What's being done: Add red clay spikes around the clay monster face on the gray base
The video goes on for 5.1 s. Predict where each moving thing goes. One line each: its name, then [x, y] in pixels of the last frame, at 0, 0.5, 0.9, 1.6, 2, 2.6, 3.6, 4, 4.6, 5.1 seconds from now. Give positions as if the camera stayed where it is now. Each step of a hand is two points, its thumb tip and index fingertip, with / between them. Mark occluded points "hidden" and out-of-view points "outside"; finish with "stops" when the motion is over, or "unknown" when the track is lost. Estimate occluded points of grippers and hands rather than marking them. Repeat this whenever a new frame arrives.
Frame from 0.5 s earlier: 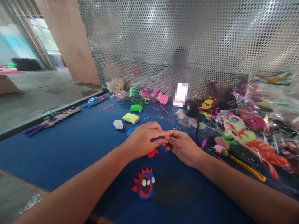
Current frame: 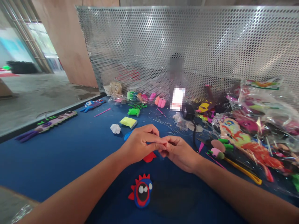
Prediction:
small red clay spike: [165, 145] [165, 141] [171, 129] [167, 132] [167, 133] [169, 136] [166, 135] [166, 135] [166, 134] [164, 137]
left hand: [164, 146]/[168, 144] [165, 146]/[169, 142] [169, 133]/[167, 136] [166, 133]/[168, 133] [165, 134]/[167, 134] [168, 137]/[171, 137] [164, 138]/[167, 135] [165, 136]/[168, 134] [165, 134]/[167, 134] [165, 138]/[164, 138]
right hand: [165, 144]/[161, 144] [165, 140]/[165, 143] [172, 129]/[169, 136] [168, 132]/[167, 137] [168, 132]/[167, 138] [169, 137]/[169, 139] [166, 133]/[164, 140] [168, 134]/[168, 139] [169, 133]/[168, 139] [165, 137]/[164, 143]

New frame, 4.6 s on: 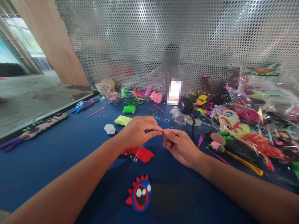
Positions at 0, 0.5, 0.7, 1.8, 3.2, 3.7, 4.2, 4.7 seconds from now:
left hand: [161, 132]/[164, 132] [161, 137]/[161, 136] [161, 135]/[164, 134] [159, 129]/[163, 123] [160, 132]/[165, 130] stops
right hand: [166, 131]/[165, 137] [162, 135]/[161, 142] [163, 134]/[161, 141] [164, 129]/[163, 133] [165, 130]/[164, 134] stops

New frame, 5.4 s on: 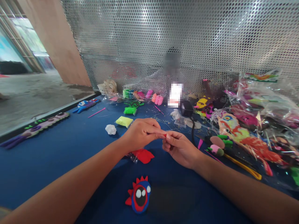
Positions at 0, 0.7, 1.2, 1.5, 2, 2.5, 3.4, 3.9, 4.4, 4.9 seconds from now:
small red clay spike: [165, 135] [163, 134] [164, 134] [164, 134] [164, 134] [164, 134] [162, 138] [161, 140] [160, 141] [161, 143]
left hand: [163, 136]/[168, 135] [162, 138]/[166, 132] [162, 136]/[166, 133] [162, 136]/[166, 134] [162, 136]/[166, 133] [162, 136]/[166, 133] [154, 150]/[153, 141] [151, 206]/[142, 163] [141, 196]/[145, 163] [140, 187]/[149, 162]
right hand: [166, 136]/[166, 139] [164, 135]/[163, 139] [165, 134]/[165, 140] [168, 130]/[165, 138] [165, 133]/[165, 139] [165, 134]/[164, 139] [166, 139]/[163, 140] [165, 141]/[161, 140] [164, 146]/[160, 140] [165, 148]/[161, 142]

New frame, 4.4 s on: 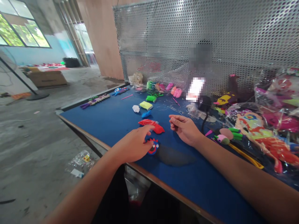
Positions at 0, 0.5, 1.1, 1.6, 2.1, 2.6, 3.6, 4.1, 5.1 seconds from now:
small red clay spike: [170, 116] [170, 117] [170, 118] [169, 117] [167, 120] [160, 134] [160, 133] [159, 135] [157, 136]
left hand: [152, 142]/[157, 128] [151, 137]/[160, 129] [160, 141]/[159, 133] [157, 149]/[158, 132] [157, 140]/[155, 126] [154, 139]/[151, 127] stops
right hand: [172, 119]/[170, 117] [172, 120]/[171, 118] [172, 121]/[171, 118] [171, 121]/[170, 118] [169, 124]/[168, 121] [162, 137]/[159, 134] [163, 134]/[160, 132] [161, 137]/[158, 131] [159, 138]/[156, 133]

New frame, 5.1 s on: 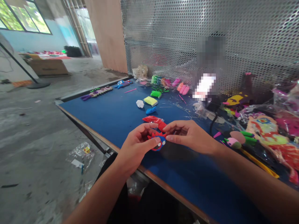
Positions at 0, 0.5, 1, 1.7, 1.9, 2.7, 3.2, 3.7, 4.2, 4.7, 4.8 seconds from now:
clay monster face on gray base: [158, 141] [158, 142] [158, 141] [155, 133] [154, 127] [161, 119] [162, 118] [162, 115] [162, 115] [155, 137] [155, 140]
small red clay spike: [165, 136] [164, 135] [165, 135] hidden hidden [172, 115] [174, 117] [174, 116] [174, 112] hidden hidden
left hand: [161, 139]/[159, 127] [161, 138]/[159, 127] [160, 138]/[158, 127] [166, 133]/[161, 125] [160, 126]/[154, 119] [167, 125]/[166, 118] [168, 124]/[167, 119] [168, 119]/[163, 114] [169, 118]/[163, 114] [155, 135]/[147, 123] [155, 140]/[148, 126]
right hand: [167, 138]/[164, 132] [165, 139]/[163, 130] [166, 139]/[164, 132] [168, 145]/[164, 130] [165, 139]/[165, 124] [172, 123]/[167, 123] [175, 119]/[170, 122] [174, 121]/[169, 124] [172, 123]/[166, 123] [172, 142]/[165, 133] [171, 144]/[165, 136]

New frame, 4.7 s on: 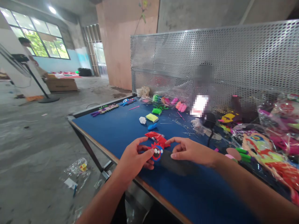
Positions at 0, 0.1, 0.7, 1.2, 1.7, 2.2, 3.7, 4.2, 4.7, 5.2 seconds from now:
red clay lump in clear wrapper: [157, 138] [157, 138] [162, 139] [178, 128] [181, 136] [174, 137] [179, 138] [176, 136] hidden hidden
left hand: [157, 149]/[149, 138] [157, 153]/[151, 141] [161, 143]/[165, 133] [181, 134]/[180, 133] [184, 141]/[179, 143] [179, 143]/[178, 142] [185, 148]/[185, 141] [182, 142]/[184, 138] [187, 141]/[192, 139] [187, 137]/[190, 139]
right hand: [172, 156]/[166, 148] [171, 158]/[166, 150] [169, 146]/[167, 143] [182, 131]/[181, 133] [187, 141]/[187, 147] [193, 136]/[193, 144] [187, 141]/[185, 144] [191, 137]/[191, 137] [188, 139]/[186, 138] [193, 139]/[191, 131]

